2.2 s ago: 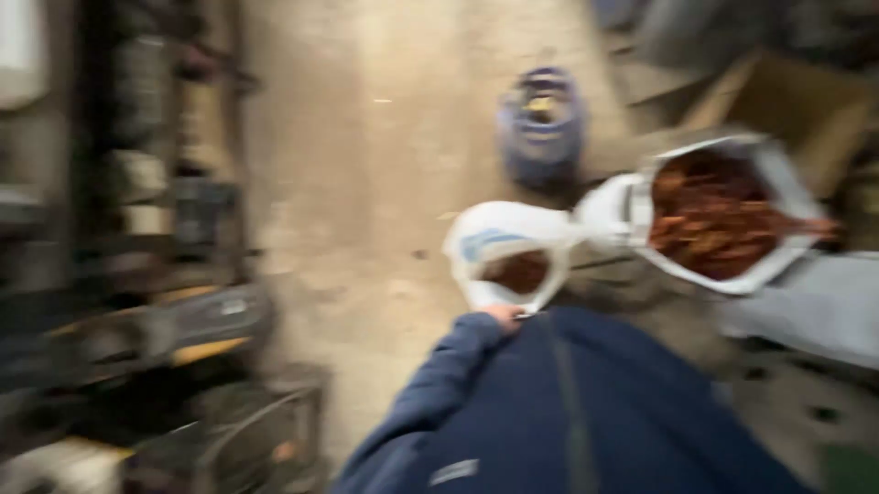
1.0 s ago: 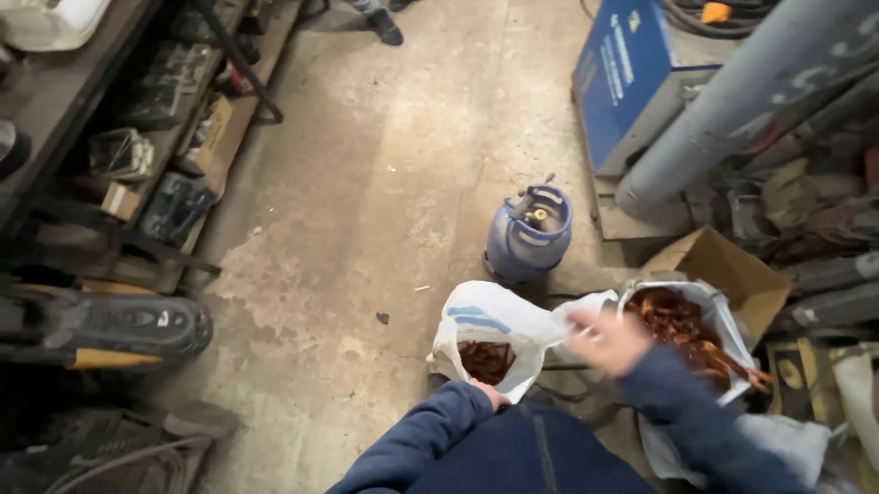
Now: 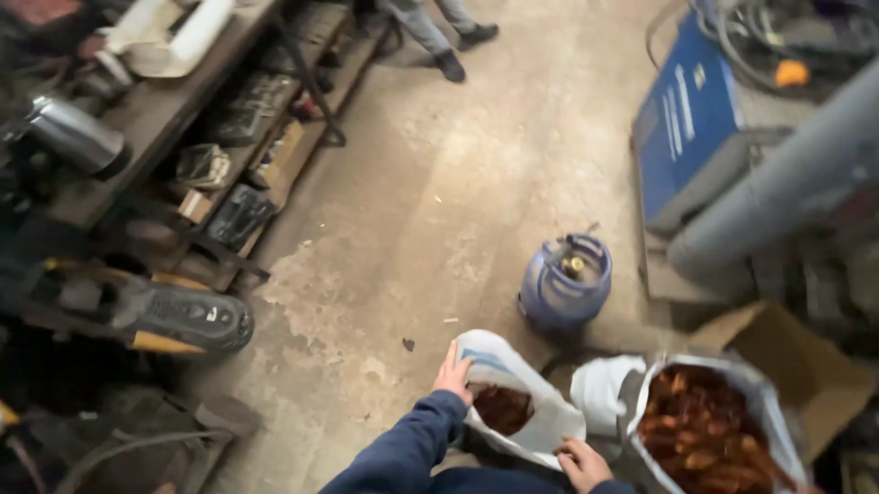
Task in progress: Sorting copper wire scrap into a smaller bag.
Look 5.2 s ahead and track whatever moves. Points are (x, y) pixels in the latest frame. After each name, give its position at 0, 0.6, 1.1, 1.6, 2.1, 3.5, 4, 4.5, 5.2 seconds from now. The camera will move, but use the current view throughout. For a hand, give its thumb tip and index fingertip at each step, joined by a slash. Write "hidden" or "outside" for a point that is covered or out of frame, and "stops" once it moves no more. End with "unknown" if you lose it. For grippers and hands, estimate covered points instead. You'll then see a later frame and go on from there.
small white sack with blue print: (514, 398) (500, 367) (511, 353) (520, 364) (504, 367) (515, 364) (519, 365) (529, 371) (530, 379)
looped orange copper wire bundle: (721, 453) (719, 450) (729, 460) (733, 457) (689, 439) hidden (873, 488) (533, 383) (528, 418)
left hand: (463, 384)/(473, 353) (455, 388)/(441, 346) (457, 386)/(452, 337) (443, 382)/(436, 338) (450, 374)/(442, 348) (456, 386)/(457, 361) (460, 385)/(460, 359) (471, 385)/(462, 357) (479, 360)/(476, 334)
right hand: (556, 454)/(553, 447) (704, 438)/(706, 425) (692, 469)/(688, 419) (692, 474)/(687, 422) (682, 457)/(675, 417) unknown

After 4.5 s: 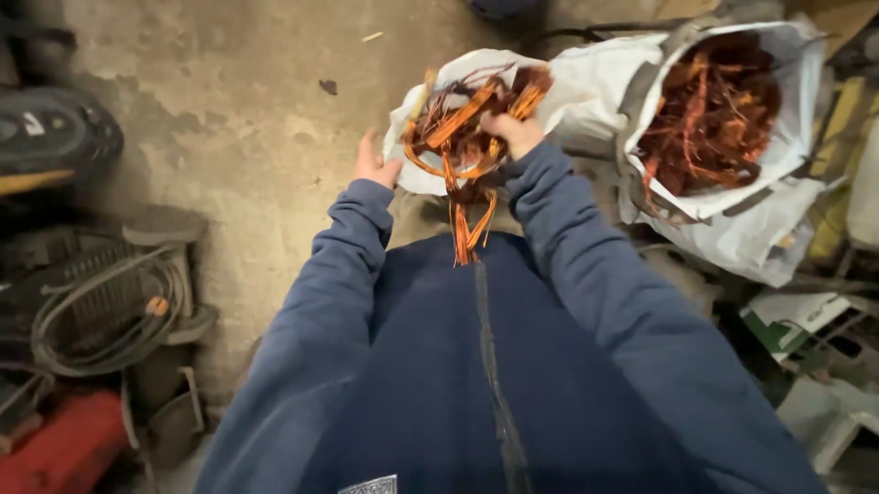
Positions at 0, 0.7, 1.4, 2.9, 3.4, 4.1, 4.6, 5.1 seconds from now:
small white sack with blue print: (460, 117) (463, 130) (459, 144) (435, 160) (430, 155) (413, 150) (421, 148) (423, 151)
looped orange copper wire bundle: (467, 134) (471, 163) (465, 167) hidden hidden hidden hidden hidden
dark red copper wire bunch: hidden hidden hidden hidden hidden (695, 106) (849, 150) (713, 132)
left hand: (396, 161)/(374, 129) (394, 129)/(377, 95) (354, 162)/(354, 159) (341, 135)/(334, 126) (371, 157)/(332, 106) (356, 176)/(339, 150) (355, 180)/(341, 159) (354, 184)/(340, 164)
right hand: (492, 120)/(487, 111) (496, 155)/(492, 163) (511, 137)/(505, 147) (486, 233)/(485, 230) (479, 238)/(480, 235) (652, 119)/(682, 106) (868, 139)/(878, 126) (661, 164)/(732, 111)

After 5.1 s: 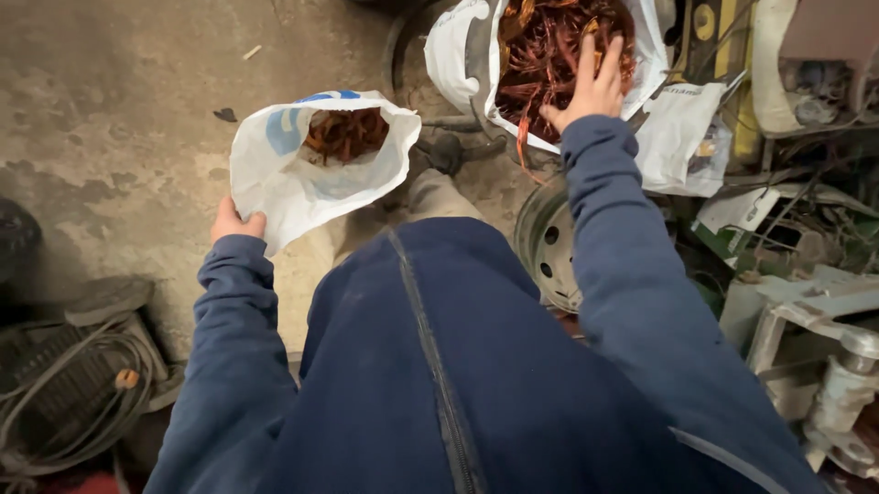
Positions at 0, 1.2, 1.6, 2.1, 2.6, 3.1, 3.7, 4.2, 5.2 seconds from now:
small white sack with blue print: (321, 159) (335, 150) (332, 163) (330, 154) (322, 155) (328, 166) (308, 134) (330, 131) (327, 144)
dark red copper wire bunch: (577, 66) (456, 135) (340, 165) (317, 157) hidden hidden hidden hidden hidden
long thin copper wire strand: (523, 137) (523, 137) (523, 137) (523, 137) (523, 137) (523, 137) (523, 138) (396, 181) hidden
left hand: (259, 211)/(240, 195) (281, 202)/(267, 180) (257, 208)/(239, 192) (245, 193)/(231, 173) (226, 201)/(212, 189) (254, 181)/(214, 138) (272, 195)/(189, 172) (303, 211)/(252, 186) (302, 228)/(262, 202)
right hand: (542, 110)/(585, 40) (477, 117)/(486, 90) (358, 170)/(359, 158) (358, 182)/(343, 135) (386, 174)/(385, 164) (410, 221)/(407, 216) (506, 116)/(513, 111) (434, 69)/(404, 85) (355, 178)/(362, 159)

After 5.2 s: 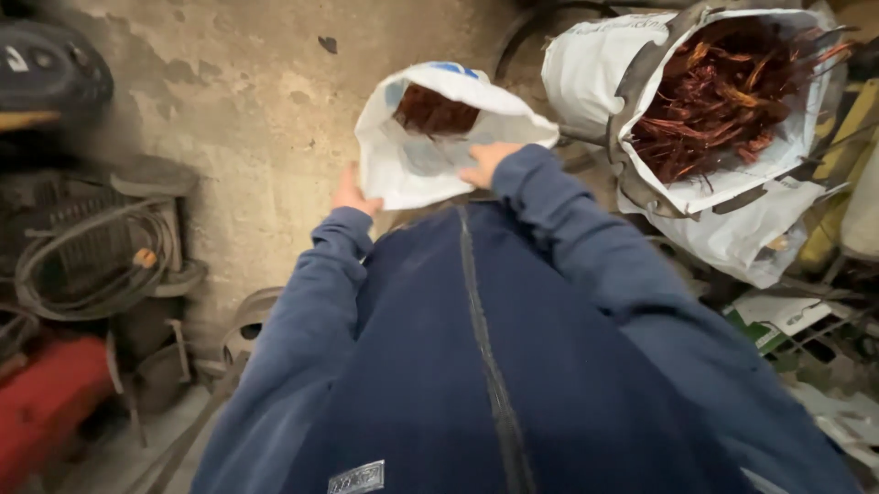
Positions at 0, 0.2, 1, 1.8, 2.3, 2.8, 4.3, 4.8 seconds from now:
small white sack with blue print: (442, 133) (453, 142) (407, 106) (416, 106) (435, 100) stops
tangled copper wire clump: hidden hidden hidden (726, 113) (711, 114) (712, 123) (847, 172) outside
left hand: (382, 200)/(354, 160) (378, 187)/(348, 155) (360, 171)/(328, 139) (360, 179)/(326, 144) (460, 173)/(456, 136) (457, 200)/(457, 166) (452, 195)/(454, 171) (449, 191)/(453, 164)
right hand: (461, 177)/(470, 160) (507, 222)/(504, 214) (677, 157)/(692, 128) (688, 123)/(791, 79) (681, 121)/(729, 96) (691, 142)/(731, 100) (872, 194)/outside outside

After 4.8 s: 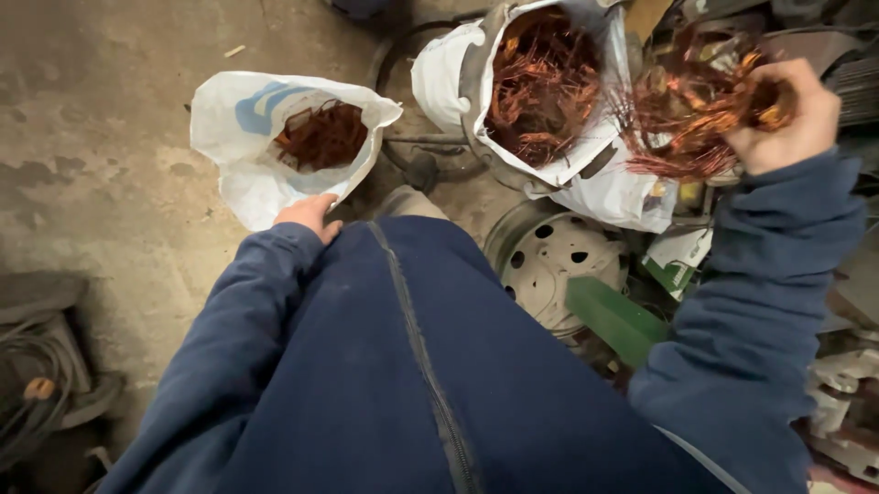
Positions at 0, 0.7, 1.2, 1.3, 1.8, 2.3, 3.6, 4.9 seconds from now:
small white sack with blue print: (291, 141) (313, 124) (316, 139) (315, 137) (320, 139) (324, 127) (292, 109) (326, 140)
tangled copper wire clump: (698, 107) (308, 163) (354, 134) (356, 132) hidden hidden hidden hidden
left hand: (339, 224)/(335, 197) (332, 231)/(329, 212) (310, 228)/(308, 217) (309, 231)/(306, 219) (296, 221)/(287, 195) (264, 168)/(234, 133) (227, 208)/(185, 188) (365, 259)/(367, 235)
right hand: (736, 112)/(754, 89) (333, 146)/(310, 110) (367, 118)/(368, 109) (380, 117)/(380, 102) (385, 201)/(385, 165) (396, 203)/(390, 198) (574, 107)/(603, 63) (614, 79)/(648, 48)

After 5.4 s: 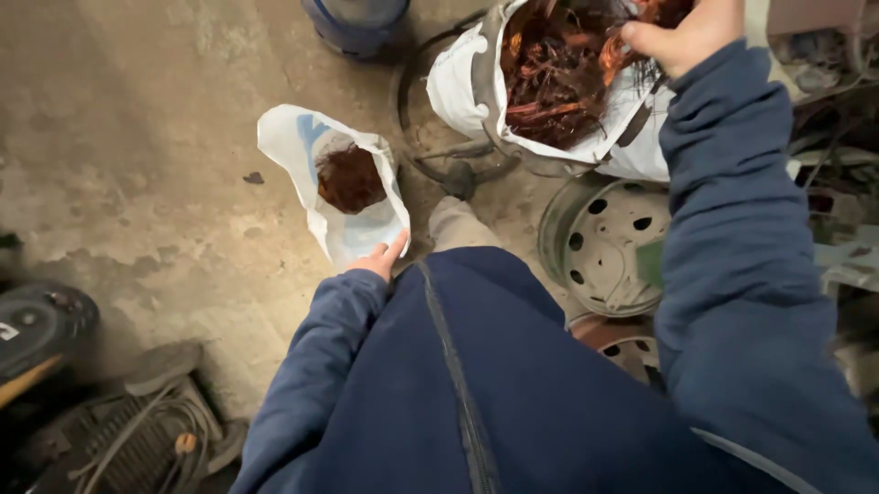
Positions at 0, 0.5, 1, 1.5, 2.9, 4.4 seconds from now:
small white sack with blue print: (341, 185) (334, 178) (341, 175) (353, 184) (347, 171) (335, 158)
small reddish copper wire bundle: (611, 18) (633, 16) (319, 177) (378, 163) hidden hidden
left hand: (385, 271)/(407, 230) (391, 274)/(396, 224) (393, 275)/(397, 226) (381, 274)/(364, 235) (347, 246)/(343, 239) (353, 238)/(347, 222)

